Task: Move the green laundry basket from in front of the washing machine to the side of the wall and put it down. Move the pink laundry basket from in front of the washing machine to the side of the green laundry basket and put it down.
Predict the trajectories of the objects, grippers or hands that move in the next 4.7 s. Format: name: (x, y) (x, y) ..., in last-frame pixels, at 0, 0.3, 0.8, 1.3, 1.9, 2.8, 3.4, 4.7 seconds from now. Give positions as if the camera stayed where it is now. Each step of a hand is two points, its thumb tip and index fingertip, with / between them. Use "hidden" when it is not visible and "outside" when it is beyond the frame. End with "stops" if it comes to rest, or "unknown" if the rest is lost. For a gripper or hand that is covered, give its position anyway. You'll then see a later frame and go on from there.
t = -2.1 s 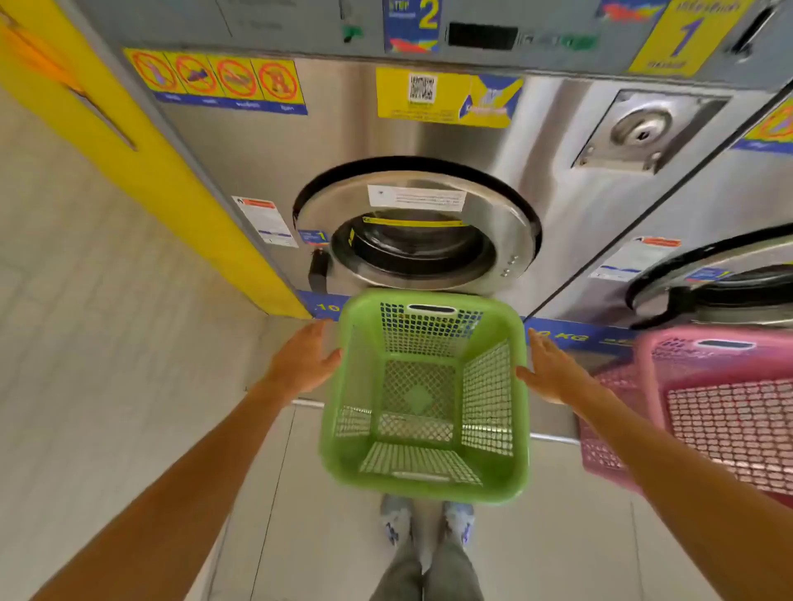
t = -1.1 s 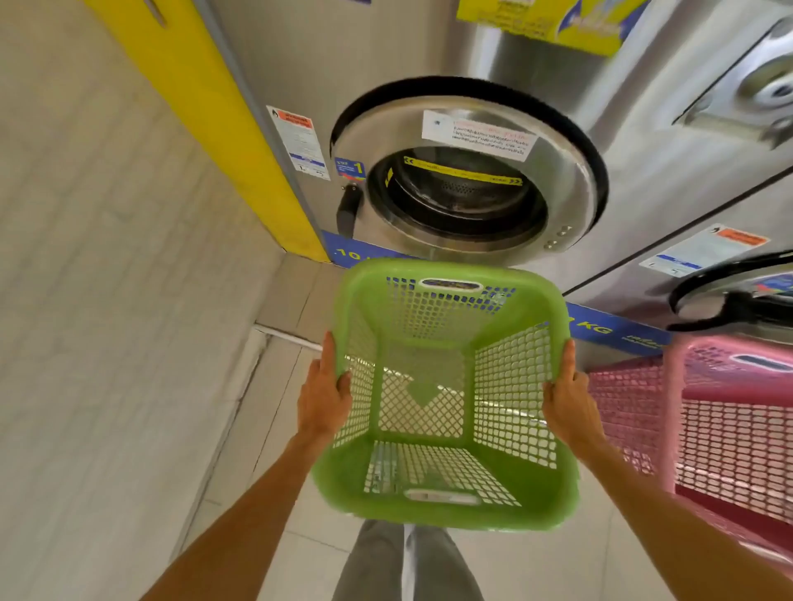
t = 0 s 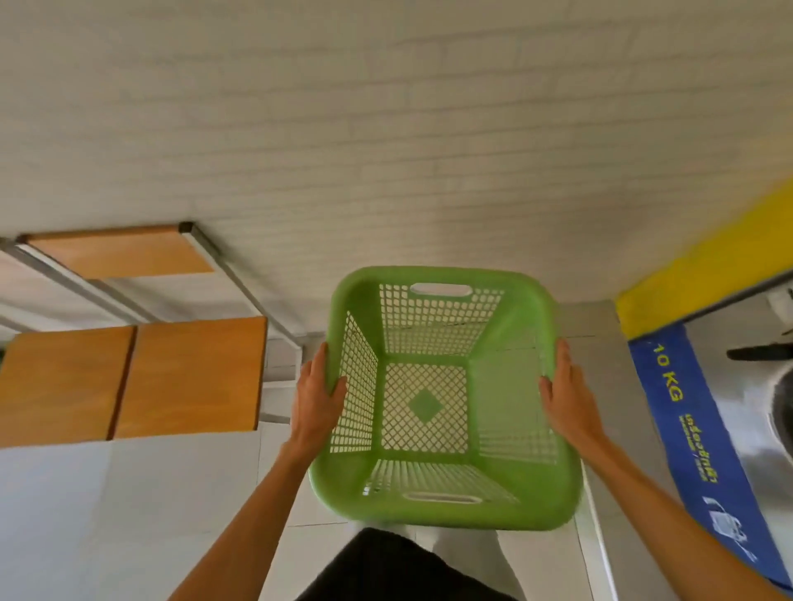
green laundry basket: (442, 397) (376, 398) (358, 400) (351, 391) (346, 390) (335, 389) stops
left hand: (344, 377)/(323, 343) (287, 387)/(266, 360) (291, 404)/(274, 376) (292, 401)/(278, 378) (292, 410)/(270, 382) (253, 403)/(228, 366) (359, 493)/(360, 429) outside
right hand: (543, 379)/(566, 341) (457, 371)/(474, 337) (415, 387)/(424, 351) (403, 384)/(412, 351) (393, 381)/(400, 347) (366, 381)/(398, 352) (476, 568)/(523, 551) outside

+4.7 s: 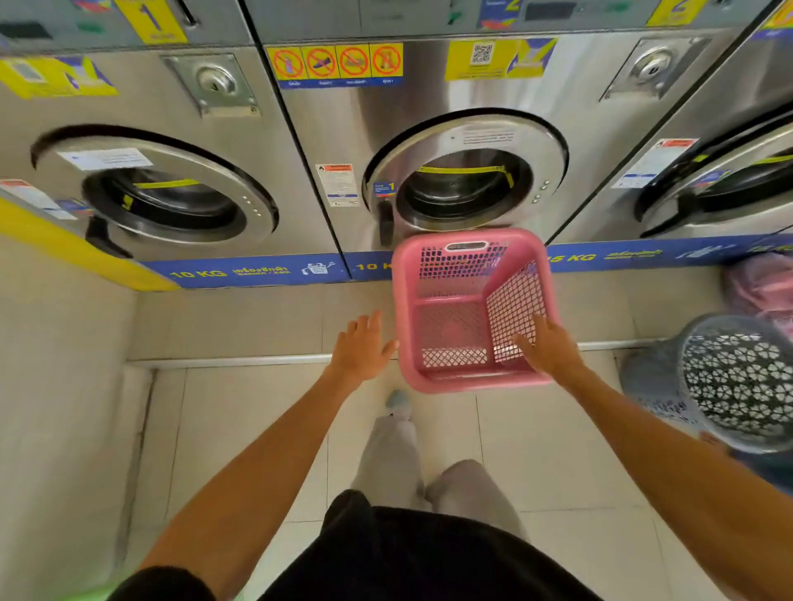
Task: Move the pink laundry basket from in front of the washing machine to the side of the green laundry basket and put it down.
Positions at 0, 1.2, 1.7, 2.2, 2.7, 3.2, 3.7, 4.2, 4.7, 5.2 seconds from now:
pink laundry basket: (473, 310) (475, 326) (433, 363) (276, 431) (148, 509) (99, 477) (128, 461) stops
left hand: (395, 341)/(375, 311) (416, 323)/(398, 300) (365, 387)/(332, 374) (182, 560)/(116, 580) outside outside (98, 549)/(46, 579) (116, 542)/(65, 566) (110, 548)/(74, 571) outside
right hand: (516, 336)/(536, 322) (544, 314)/(557, 289) (504, 326)/(508, 293) (308, 349)/(289, 311) (128, 422)/(95, 397) (64, 411)/(39, 390) (116, 404)/(92, 391) (132, 408)/(106, 394) (130, 413)/(102, 398) (66, 509)/(40, 498)

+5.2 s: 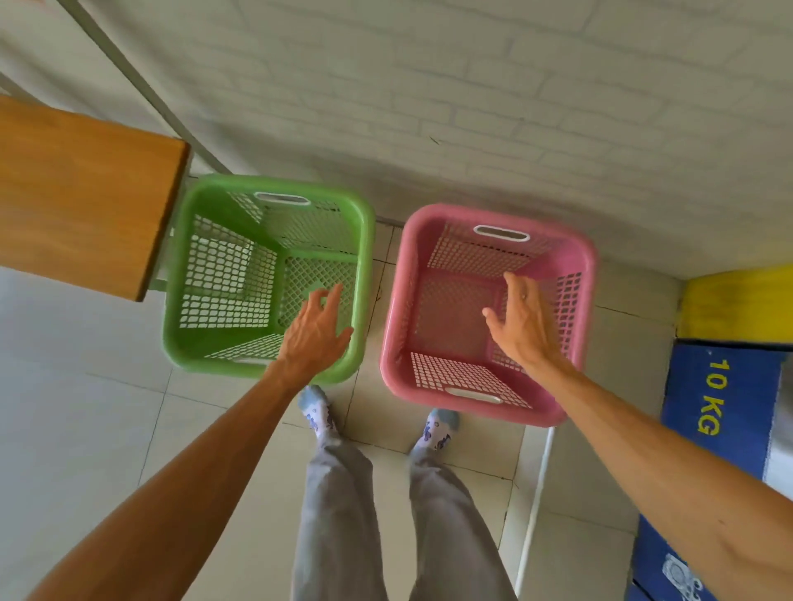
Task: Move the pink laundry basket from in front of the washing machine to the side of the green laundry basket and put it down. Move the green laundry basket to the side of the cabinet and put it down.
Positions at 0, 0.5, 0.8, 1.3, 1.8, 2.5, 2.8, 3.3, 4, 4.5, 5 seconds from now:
green laundry basket: (269, 279) (269, 279) (269, 279) (293, 279) (283, 296) (2, 344) outside outside outside outside outside
left hand: (353, 333)/(338, 285) (200, 333)/(178, 291) (188, 314)/(162, 274) (194, 282)/(172, 246) (159, 295)/(141, 254) outside outside unknown
right hand: (486, 311)/(510, 278) (357, 295)/(380, 262) (329, 290)/(353, 253) (354, 280)/(377, 244) (357, 269)/(375, 229) (8, 169)/(4, 58) outside outside outside outside outside

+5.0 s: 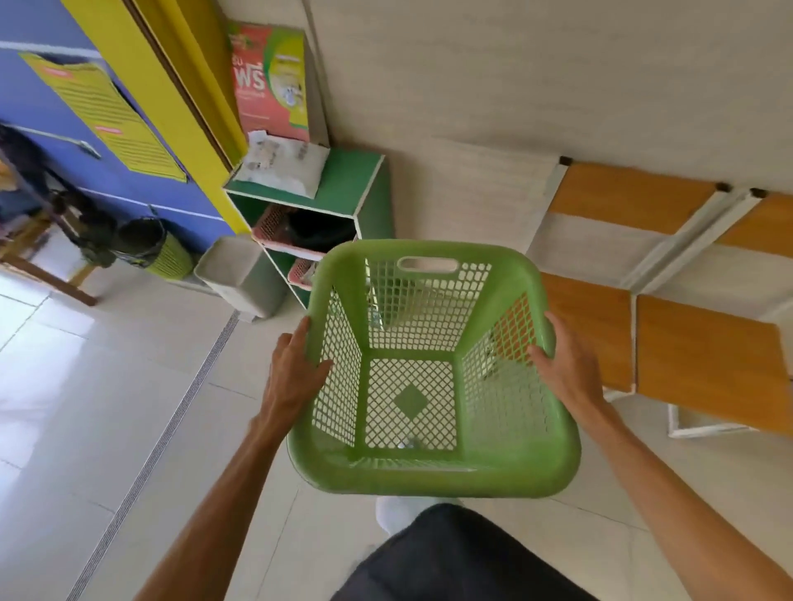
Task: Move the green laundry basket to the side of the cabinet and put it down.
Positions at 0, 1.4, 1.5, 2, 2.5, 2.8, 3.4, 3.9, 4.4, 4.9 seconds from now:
green laundry basket: (429, 372) (436, 312) (436, 309) (437, 302) (437, 292) (436, 298) stops
left hand: (332, 360)/(306, 315) (374, 298)/(380, 275) (373, 297)/(380, 275) (379, 297)/(384, 274) (383, 287)/(384, 267) (380, 291)/(385, 273) (382, 291)/(385, 276) (389, 297)/(390, 275) (401, 291)/(396, 269) (401, 283)/(393, 259)
right hand: (529, 348)/(548, 314) (493, 327)/(507, 308) (491, 323)/(504, 303) (486, 317)/(501, 296) (484, 309)/(498, 291) (484, 309)/(492, 295) (484, 304)/(492, 294) (484, 311)/(492, 295) (467, 306)/(480, 306) (483, 309)/(495, 313)

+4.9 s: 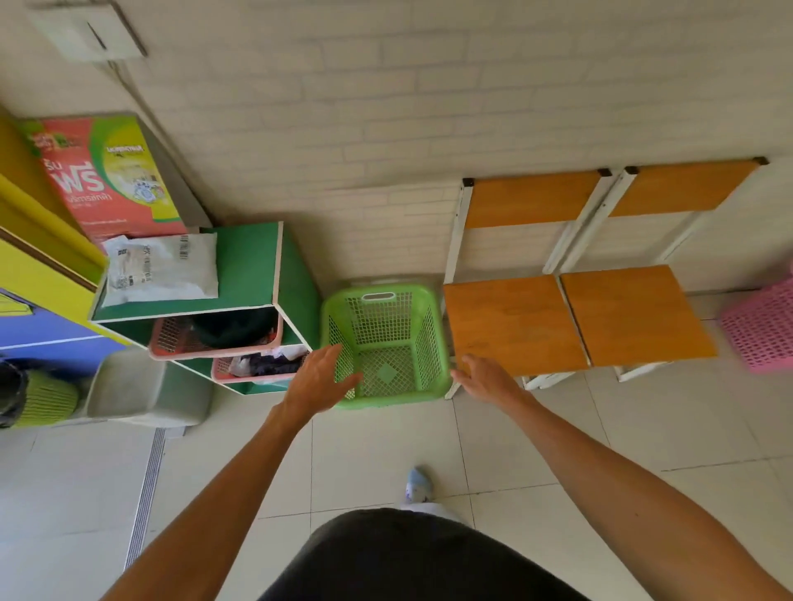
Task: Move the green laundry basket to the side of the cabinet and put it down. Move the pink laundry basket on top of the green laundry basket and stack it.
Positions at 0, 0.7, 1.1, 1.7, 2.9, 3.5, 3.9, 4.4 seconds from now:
pink laundry basket: (762, 325) (762, 325) (762, 325) (762, 325) (762, 325) (762, 325) (784, 331) (769, 331)
left hand: (361, 374)/(341, 346) (479, 434)/(467, 395) (700, 423)/(685, 399) outside outside outside outside outside
right hand: (454, 368)/(464, 363) (623, 471)/(630, 457) outside outside outside outside outside outside

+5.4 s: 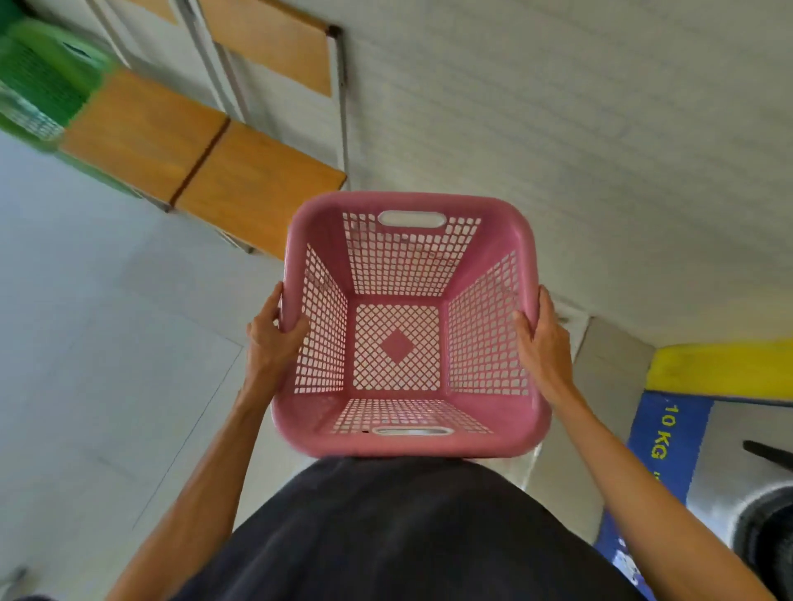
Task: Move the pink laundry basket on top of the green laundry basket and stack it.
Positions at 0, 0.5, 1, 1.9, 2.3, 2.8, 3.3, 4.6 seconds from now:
pink laundry basket: (409, 327) (150, 314) outside outside outside outside outside (85, 111)
left hand: (308, 312)/(282, 282) outside outside outside outside outside outside outside
right hand: (519, 307)/(540, 284) (179, 240)/(200, 223) outside outside outside outside outside (77, 100)/(95, 88)

